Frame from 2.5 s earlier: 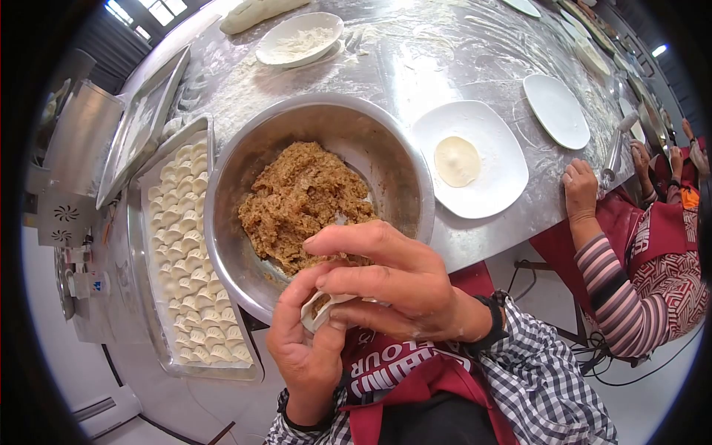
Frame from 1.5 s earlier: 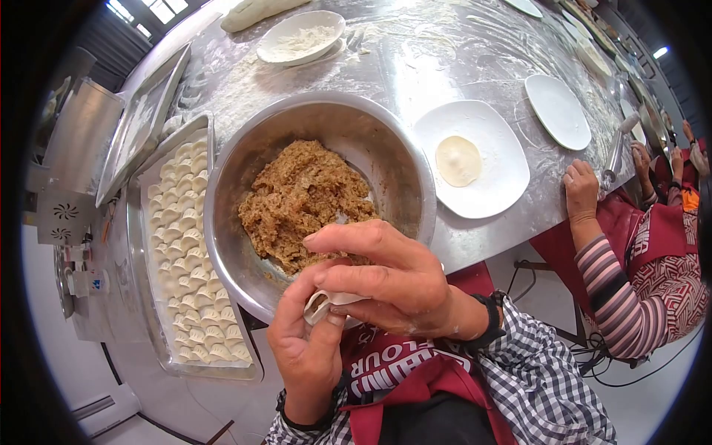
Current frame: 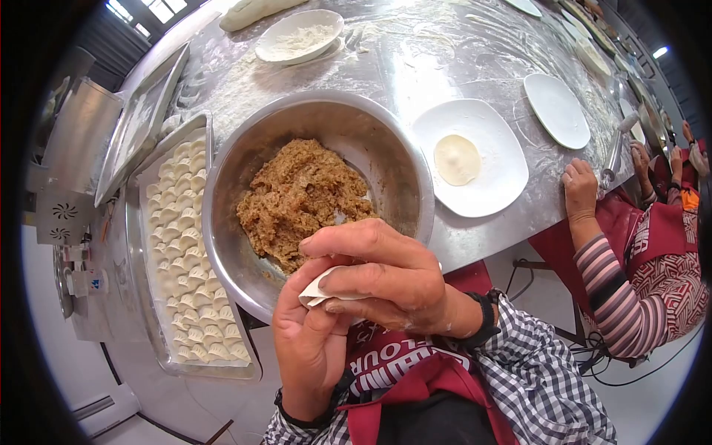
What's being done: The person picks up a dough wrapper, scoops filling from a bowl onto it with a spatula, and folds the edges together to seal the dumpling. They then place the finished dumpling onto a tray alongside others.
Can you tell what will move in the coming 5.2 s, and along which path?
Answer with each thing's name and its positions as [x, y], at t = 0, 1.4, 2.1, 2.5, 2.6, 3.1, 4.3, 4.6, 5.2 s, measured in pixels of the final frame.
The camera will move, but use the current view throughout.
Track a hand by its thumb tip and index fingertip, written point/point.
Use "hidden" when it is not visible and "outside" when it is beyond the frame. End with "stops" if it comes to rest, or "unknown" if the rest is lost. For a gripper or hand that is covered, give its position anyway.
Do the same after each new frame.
dumpling being folded: [323, 289] [323, 285] [321, 284] [316, 282] [319, 280] [318, 281] [322, 285] [320, 287] [331, 301]
small filling spatula: hidden [365, 256] [366, 256] [366, 256] [366, 256] hidden [372, 258] [370, 258] [439, 265]
left hand: [325, 305]/[319, 254] [320, 304]/[307, 252] [321, 303]/[307, 256] [310, 303]/[302, 253] [312, 302]/[305, 255] [310, 307]/[301, 253] [325, 301]/[317, 255] [327, 301]/[317, 253] [350, 305]/[322, 259]
right hand: [333, 301]/[334, 285] [343, 314]/[338, 279] [340, 297]/[345, 282] [337, 299]/[338, 273] [338, 296]/[340, 278] [334, 301]/[339, 272] [339, 297]/[340, 287] [342, 305]/[340, 288] [343, 303]/[348, 288]

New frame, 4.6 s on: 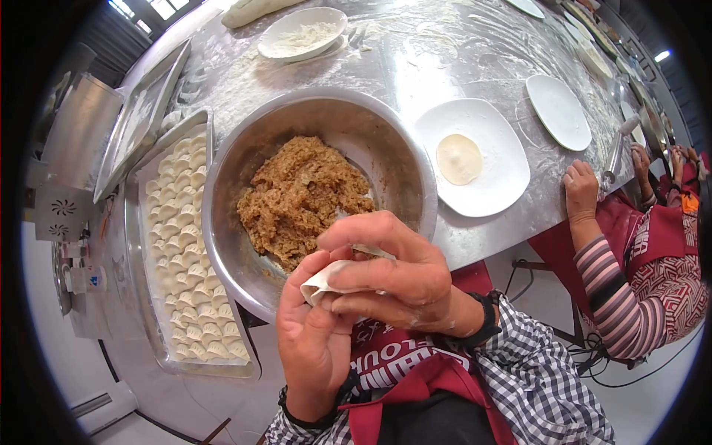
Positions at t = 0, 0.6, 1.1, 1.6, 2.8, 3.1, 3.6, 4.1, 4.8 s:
dumpling being folded: [323, 283] [333, 297] [327, 297] [326, 290] [325, 291] [331, 297] [339, 300] [349, 302] [348, 310]
small filling spatula: [374, 253] [442, 261] stops
left hand: [330, 296]/[320, 248] [352, 301]/[324, 254] [346, 297]/[315, 247] [349, 296]/[322, 254] [339, 297]/[319, 251] [343, 298]/[323, 251] [343, 302]/[319, 250] [334, 303]/[328, 250] [319, 305]/[337, 262]
right hand: [344, 301]/[343, 283] [345, 298]/[350, 283] [340, 305]/[343, 284] [342, 299]/[344, 283] [343, 297]/[346, 282] [340, 301]/[342, 287] [342, 301]/[338, 281] [345, 293]/[349, 283] [345, 312]/[343, 301]

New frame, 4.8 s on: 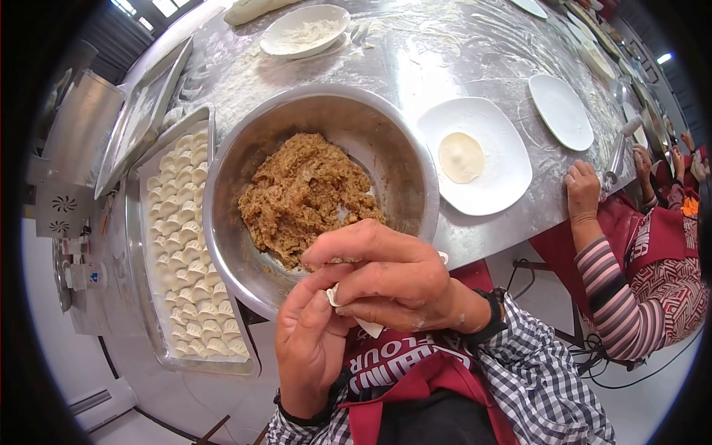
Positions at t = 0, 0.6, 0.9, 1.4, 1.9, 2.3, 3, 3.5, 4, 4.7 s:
dumpling being folded: [347, 306] [359, 313] [357, 311] [370, 323] [373, 324] [356, 305] [374, 323] [374, 324] [346, 305] [342, 303]
left hand: [318, 300]/[337, 258] [290, 296]/[341, 261] [291, 297]/[340, 261] [292, 295]/[341, 261] [298, 293]/[345, 256] [298, 292]/[344, 261] [305, 299]/[346, 266] [304, 301]/[345, 266] [296, 300]/[338, 266] [312, 298]/[336, 264]

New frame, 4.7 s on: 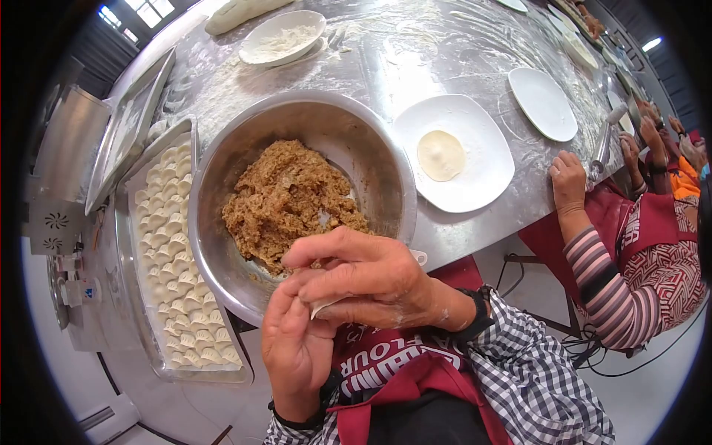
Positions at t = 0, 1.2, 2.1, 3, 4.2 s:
right hand: [323, 318]/[311, 301] [327, 307]/[320, 294] [324, 312]/[318, 296] [325, 315]/[325, 301] [324, 314]/[328, 302]

